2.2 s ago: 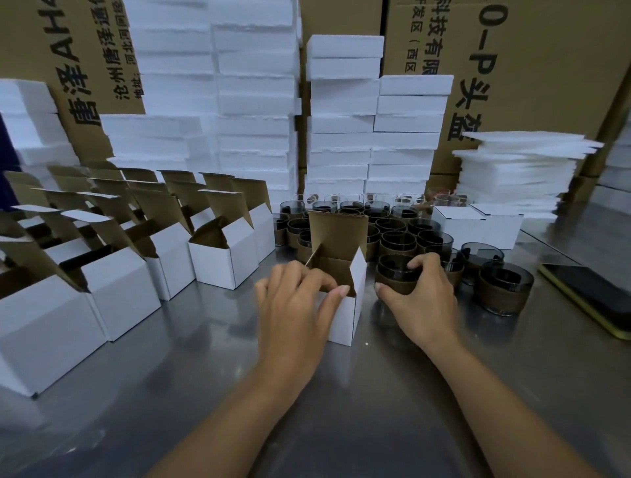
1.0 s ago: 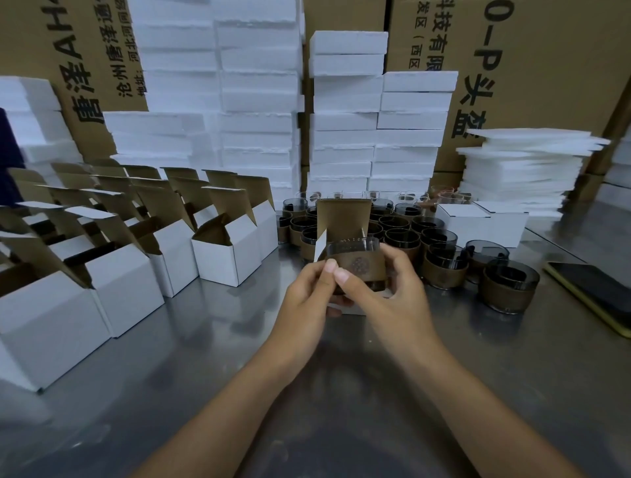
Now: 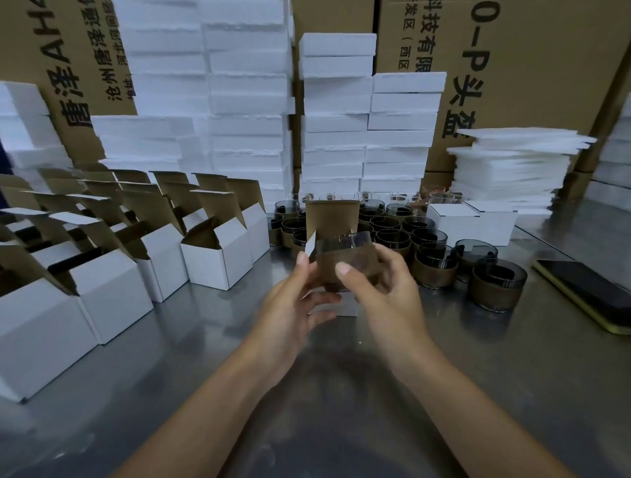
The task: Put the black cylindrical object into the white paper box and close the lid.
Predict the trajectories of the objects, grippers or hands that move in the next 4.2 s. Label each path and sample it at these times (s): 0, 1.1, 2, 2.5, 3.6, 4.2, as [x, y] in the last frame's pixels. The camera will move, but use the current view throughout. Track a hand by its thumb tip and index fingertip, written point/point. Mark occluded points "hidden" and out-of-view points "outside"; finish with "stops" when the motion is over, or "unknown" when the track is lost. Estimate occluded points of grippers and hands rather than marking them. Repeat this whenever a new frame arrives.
white paper box: [331, 258] [331, 258] [331, 258] [331, 258] [340, 293] [350, 304]
black glass cup with brown sleeve: [348, 262] [350, 259] [366, 258] [369, 263] [356, 247] [361, 250]
left hand: [308, 255]/[344, 259] [324, 269]/[331, 231] [333, 272]/[348, 252] [347, 280]/[347, 252] [328, 280]/[334, 288] [344, 299]/[340, 297]
right hand: [336, 266]/[356, 241] [323, 289]/[358, 226] [368, 247]/[372, 248] [380, 241]/[365, 255] [326, 278]/[375, 217] [340, 275]/[361, 267]

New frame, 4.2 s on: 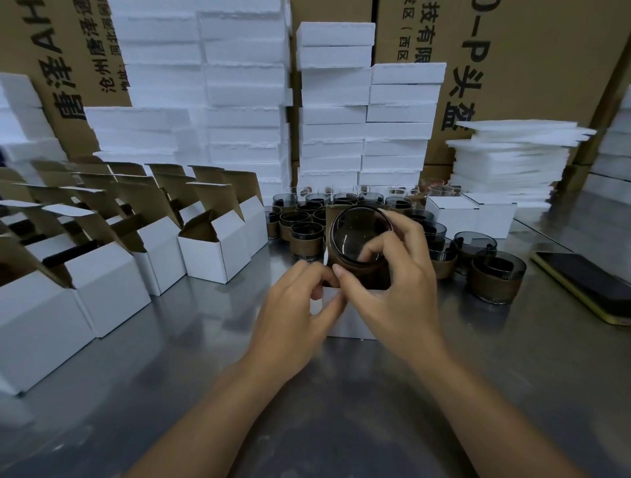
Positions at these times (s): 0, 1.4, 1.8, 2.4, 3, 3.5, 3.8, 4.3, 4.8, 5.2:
white paper box: [349, 296] [350, 294] [344, 301] [344, 303] [340, 300] [339, 298] [332, 297] [393, 214] [525, 208] [505, 221]
black glass cup with brown sleeve: [360, 241] [348, 276] hidden hidden hidden hidden hidden hidden hidden hidden
left hand: [344, 291]/[339, 288] [321, 257]/[314, 235] [322, 273]/[318, 230] [308, 251]/[326, 261] [316, 265]/[318, 247] [320, 273]/[311, 245] [313, 275]/[311, 252] [309, 269]/[311, 259] [320, 290]/[326, 275] [320, 295]/[328, 281]
right hand: [339, 266]/[360, 258] [374, 249]/[377, 235] [358, 268]/[360, 227] [333, 261]/[340, 250] [348, 258]/[337, 266] [329, 280]/[337, 258] [303, 307]/[338, 257] [373, 241]/[437, 169] [505, 211]/[563, 191] [484, 224]/[535, 208]

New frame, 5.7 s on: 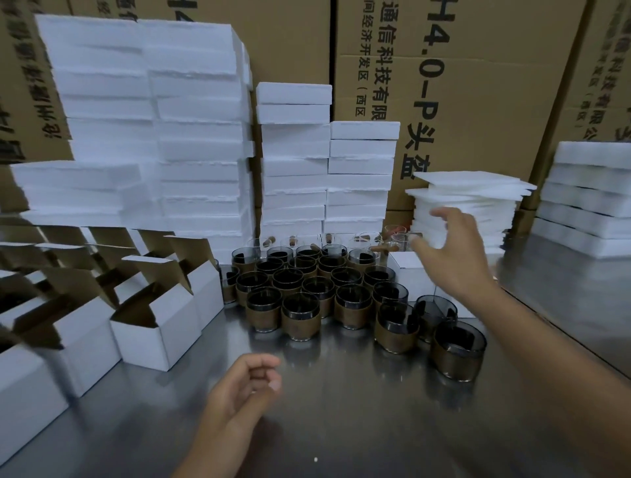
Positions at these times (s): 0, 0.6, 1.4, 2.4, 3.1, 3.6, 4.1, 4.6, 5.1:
white paper box: [157, 325] [157, 325] [160, 332] [272, 375] [261, 380] stops
black glass cup with brown sleeve: [396, 327] [396, 327] [396, 327] [393, 328] [382, 347] [336, 353] [320, 365] [328, 355] [324, 352]
left hand: [276, 382]/[283, 366] [211, 358]/[217, 349] [156, 330]/[160, 319] [289, 375]/[278, 340] [301, 385]/[305, 380] [287, 369]/[296, 371] [282, 369]/[313, 361] [302, 381]/[308, 358] [299, 379]/[301, 356]
right hand: [409, 231]/[427, 206] [330, 380]/[322, 385] [321, 380]/[314, 386] [381, 355]/[400, 308] [363, 358]/[381, 351] [312, 368]/[347, 327] [299, 375]/[332, 321] [340, 340]/[312, 355] [340, 348]/[311, 344]

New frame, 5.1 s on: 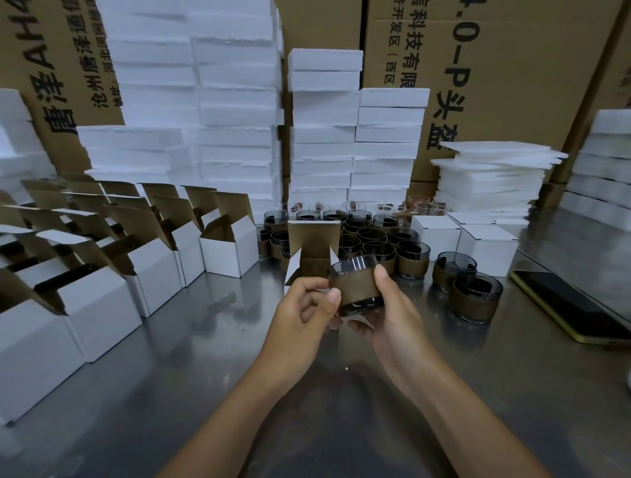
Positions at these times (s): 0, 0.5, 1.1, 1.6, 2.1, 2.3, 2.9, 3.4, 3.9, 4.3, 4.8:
white paper box: [312, 282] [312, 282] [312, 282] [312, 282] [312, 282] [312, 282] [312, 282] [312, 282] [317, 291] [354, 314] [357, 317]
black glass cup with brown sleeve: [356, 285] [361, 289] [360, 289] [355, 280] [360, 278] [364, 284] [361, 300] [367, 282] [357, 274] [352, 275] [372, 269]
left hand: [338, 294]/[337, 284] [324, 288]/[345, 284] [330, 286]/[351, 274] [340, 292]/[338, 257] [338, 287]/[340, 254] [332, 284]/[347, 256] [346, 299]/[345, 271] [326, 282]/[332, 263] [313, 295]/[318, 286] [344, 311]/[348, 295] [348, 316]/[350, 314]
right hand: [373, 272]/[345, 276] [329, 300]/[365, 256] [326, 308]/[364, 258] [326, 308]/[364, 255] [329, 301]/[366, 254] [346, 285]/[367, 258] [366, 274]/[338, 281] [345, 290]/[376, 259] [333, 300]/[366, 247] [336, 297]/[361, 246] [349, 284]/[382, 245]

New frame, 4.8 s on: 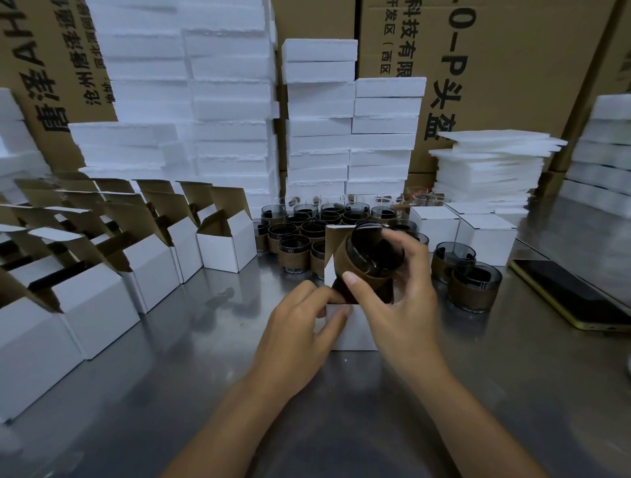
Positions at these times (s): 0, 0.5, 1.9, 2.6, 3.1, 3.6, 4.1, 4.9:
white paper box: [354, 307] [355, 308] [354, 310] [347, 315] [343, 311] [341, 313] [338, 314] [520, 242]
black glass cup with brown sleeve: [368, 258] [356, 288] hidden hidden hidden hidden hidden hidden
left hand: [346, 308]/[348, 305] [348, 310]/[342, 306] [332, 286]/[326, 261] [333, 286]/[332, 275] [326, 291]/[321, 257] [317, 286]/[315, 258] [297, 276]/[303, 266] [309, 278]/[319, 271]
right hand: [346, 275]/[378, 235] [343, 291]/[349, 291] [371, 285]/[367, 267] [344, 282]/[349, 263] [362, 281]/[344, 264] [349, 285]/[351, 273] [315, 319]/[355, 265] [497, 246]/[544, 218]

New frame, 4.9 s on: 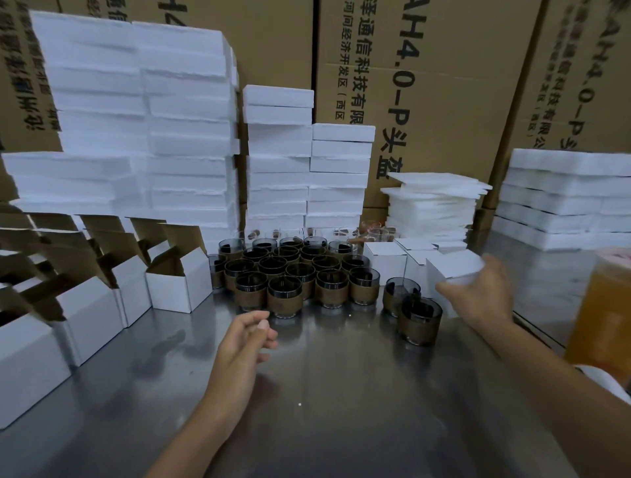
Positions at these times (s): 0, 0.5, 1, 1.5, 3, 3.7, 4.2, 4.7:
white paper box: [456, 279] [420, 277] [396, 273] [393, 277] stops
white paper box: [179, 278] [179, 278] [179, 278] [179, 278] [180, 278] [253, 291] [283, 328] [282, 329]
black glass cup with brown sleeve: [420, 320] [420, 320] [420, 320] [420, 320] [420, 320] [420, 320] [420, 320] [384, 324]
black glass cup with brown sleeve: [400, 297] [380, 300] [361, 302] stops
left hand: [263, 320]/[273, 314] [266, 323]/[277, 315] [273, 327]/[284, 323] [277, 328]/[287, 325] [165, 285]/[167, 266] [248, 286]/[250, 284] [290, 337]/[285, 314] [295, 353]/[300, 363]
right hand: [437, 283]/[473, 258] [400, 278]/[442, 254] [373, 272]/[415, 253] [370, 276]/[417, 266] [322, 353]/[320, 355] [329, 343]/[328, 346] [343, 339]/[340, 337] [362, 336]/[406, 293]

